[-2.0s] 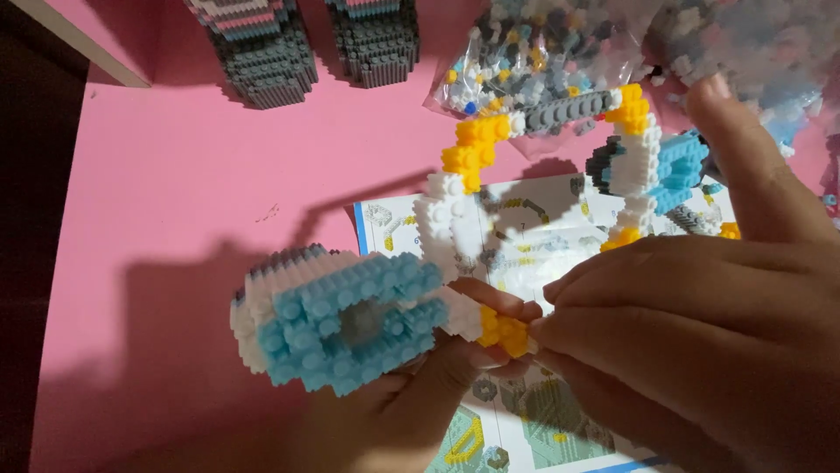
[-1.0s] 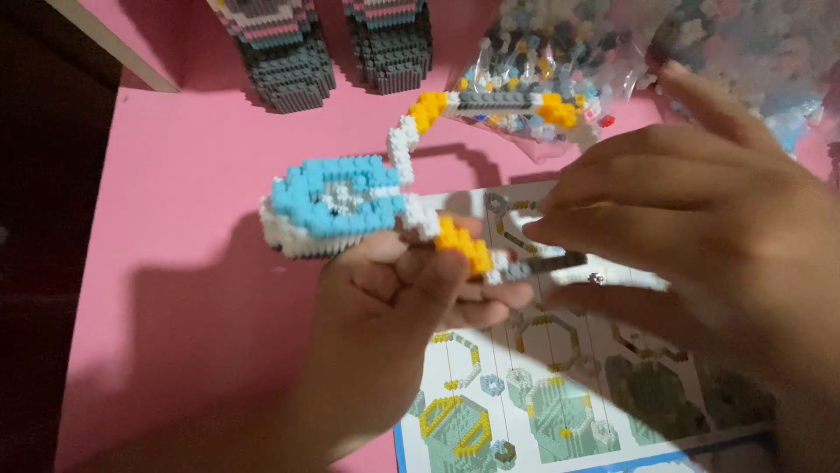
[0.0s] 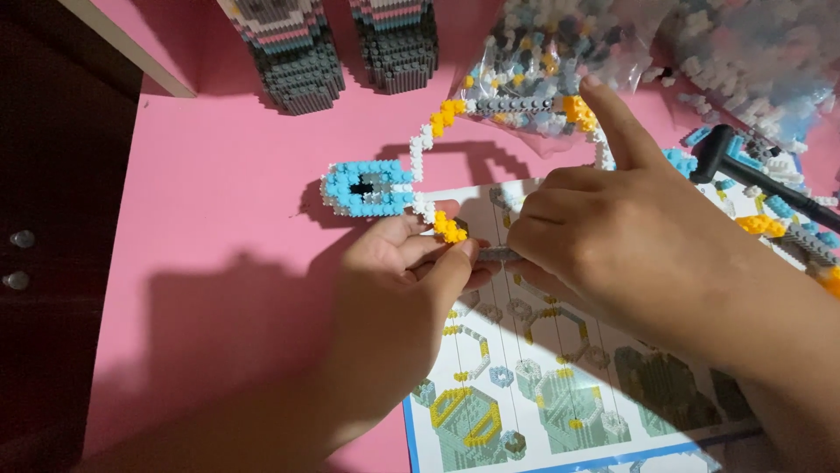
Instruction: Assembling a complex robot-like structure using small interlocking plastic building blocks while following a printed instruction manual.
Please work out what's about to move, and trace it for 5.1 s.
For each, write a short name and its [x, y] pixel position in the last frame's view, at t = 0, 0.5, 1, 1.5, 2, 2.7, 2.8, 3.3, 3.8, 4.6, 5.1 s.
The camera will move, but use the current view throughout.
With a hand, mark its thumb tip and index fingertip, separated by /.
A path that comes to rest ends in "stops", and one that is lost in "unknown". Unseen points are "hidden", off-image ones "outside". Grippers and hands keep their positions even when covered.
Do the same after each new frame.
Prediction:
ring-shaped block assembly with blue ends: [449, 227] [471, 194] [493, 217] [490, 213] [453, 170] [440, 194] [431, 204] [467, 253] [526, 374] [511, 343] [509, 294]
left hand: [472, 247]/[472, 245] [456, 244]/[468, 211] [497, 241]/[477, 207] [458, 193]/[470, 201] [461, 296]/[431, 253] [412, 205]/[438, 211] [385, 213]/[451, 194] [463, 275]/[487, 236] [564, 446]/[573, 397] [524, 368]/[533, 321] [514, 316]/[529, 266]
right hand: [521, 235]/[572, 259] [550, 230]/[553, 201] [537, 230]/[538, 205] [524, 220]/[532, 198] [539, 189]/[539, 167] [516, 208]/[543, 167] [516, 221]/[544, 174] [749, 307]/[760, 280] [557, 367]/[552, 313] [555, 353]/[529, 282] [550, 326]/[540, 273]

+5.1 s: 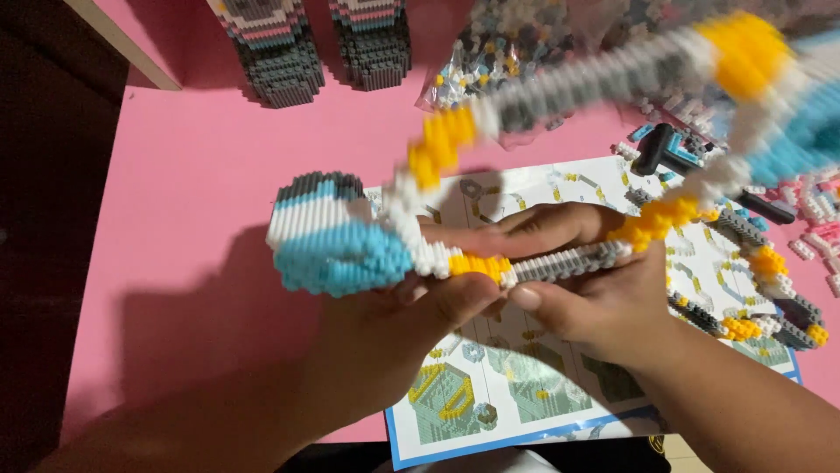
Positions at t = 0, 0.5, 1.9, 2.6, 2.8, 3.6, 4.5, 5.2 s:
ring-shaped block assembly with blue ends: [480, 267] [483, 244] [454, 226] [519, 284] stops
small black toy hammer: [696, 171] [696, 171] [696, 171] hidden hidden [720, 177] [760, 137] [560, 206]
left hand: [483, 280]/[497, 238] [477, 267]/[464, 300] [357, 108]/[394, 186] [432, 246]/[436, 253] [441, 254]/[442, 274] [459, 260]/[460, 223] [411, 239]/[421, 247] [420, 236]/[425, 250]
right hand: [517, 292]/[507, 247] [523, 266]/[510, 228] [518, 245]/[473, 230] [641, 160]/[606, 144] [675, 143]/[636, 129] [776, 212]/[774, 183] [767, 185]/[761, 178] [618, 210]/[609, 193]

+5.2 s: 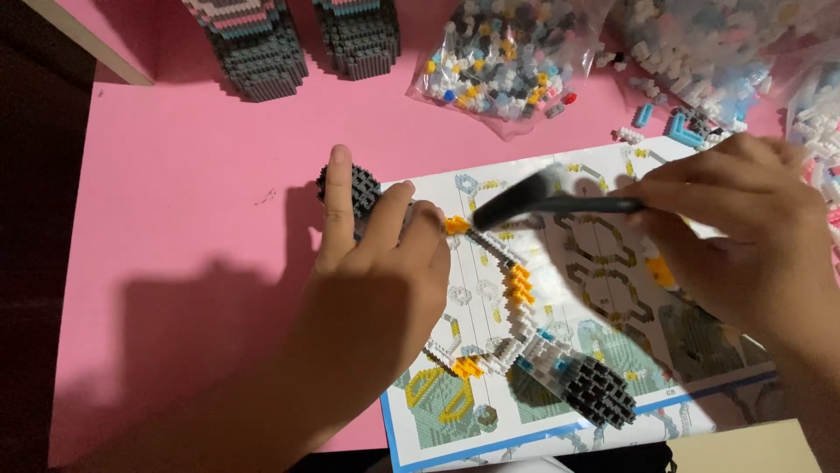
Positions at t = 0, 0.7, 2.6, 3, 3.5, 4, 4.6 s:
ring-shaped block assembly with blue ends: [518, 282] [518, 282] [431, 265] [518, 326] [529, 380] [555, 297] [536, 278]
small black toy hammer: [564, 204] [552, 217] [789, 153] stops
left hand: [416, 237]/[422, 250] [410, 235]/[422, 249] [456, 243]/[452, 193] [513, 343]/[540, 318] [517, 355]/[534, 360] [535, 354]/[548, 358] [583, 454]/[543, 397]
right hand: [625, 203]/[615, 186] [625, 220]/[625, 204] unknown

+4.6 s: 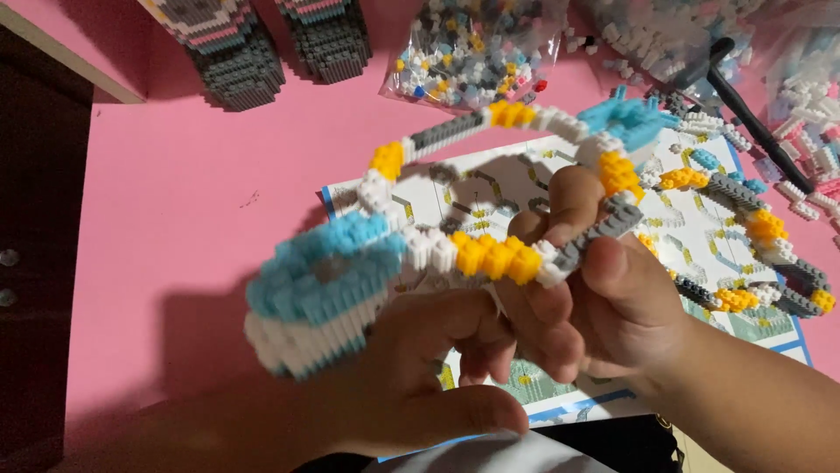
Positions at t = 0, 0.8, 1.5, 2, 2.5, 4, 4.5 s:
ring-shaped block assembly with blue ends: [496, 258] [483, 230] [470, 211] [461, 268] [481, 270] [436, 234] [435, 225]
left hand: [517, 416]/[497, 369] [423, 234]/[443, 229] [463, 336]/[434, 343] [434, 269]/[475, 244] [439, 308]/[438, 265] [428, 247]/[415, 279] [438, 242]/[426, 271]
right hand: [605, 244]/[567, 244] [526, 230]/[534, 226] [534, 264]/[541, 236] [486, 319]/[476, 280] [489, 306]/[498, 250] [454, 260]/[471, 246] [467, 259]/[487, 260]

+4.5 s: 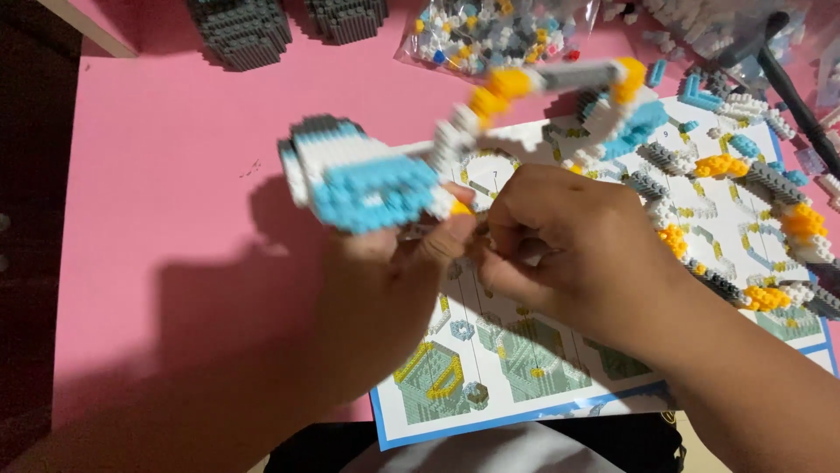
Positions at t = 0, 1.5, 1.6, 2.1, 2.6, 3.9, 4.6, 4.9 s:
left hand: [461, 226]/[445, 258] [455, 215]/[466, 222] [456, 214]/[466, 203] [457, 211]/[468, 227] [455, 208]/[470, 219] [475, 227]/[455, 242] [474, 230]/[467, 229] [467, 232]/[457, 251]
right hand: [488, 246]/[511, 248] [470, 232]/[480, 210] [472, 232]/[475, 206] [480, 221]/[491, 212] [481, 224]/[483, 207] [484, 225]/[490, 215] stops

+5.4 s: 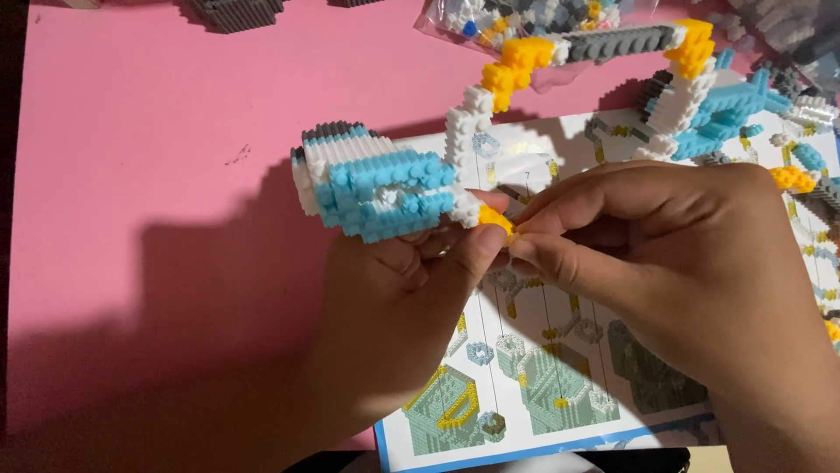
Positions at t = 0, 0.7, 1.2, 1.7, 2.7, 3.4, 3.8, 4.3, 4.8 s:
ring-shaped block assembly with blue ends: [493, 218] [473, 197] [455, 199] [441, 182] [444, 173] [476, 197] [475, 198] [464, 186] [466, 195]
left hand: [490, 230]/[506, 225] [476, 212]/[463, 264] [484, 229]/[407, 274] [460, 189]/[475, 235] [456, 191]/[452, 206] [481, 216]/[406, 308] [486, 229]/[426, 291] [479, 214]/[466, 225] [483, 236]/[417, 290]
right hand: [509, 250]/[518, 237] [511, 249]/[516, 197] [508, 242]/[512, 209] [537, 219]/[543, 178] [632, 251]/[635, 230] [530, 232]/[535, 215] [532, 236]/[530, 215] [541, 224]/[563, 204] [540, 227]/[588, 179]

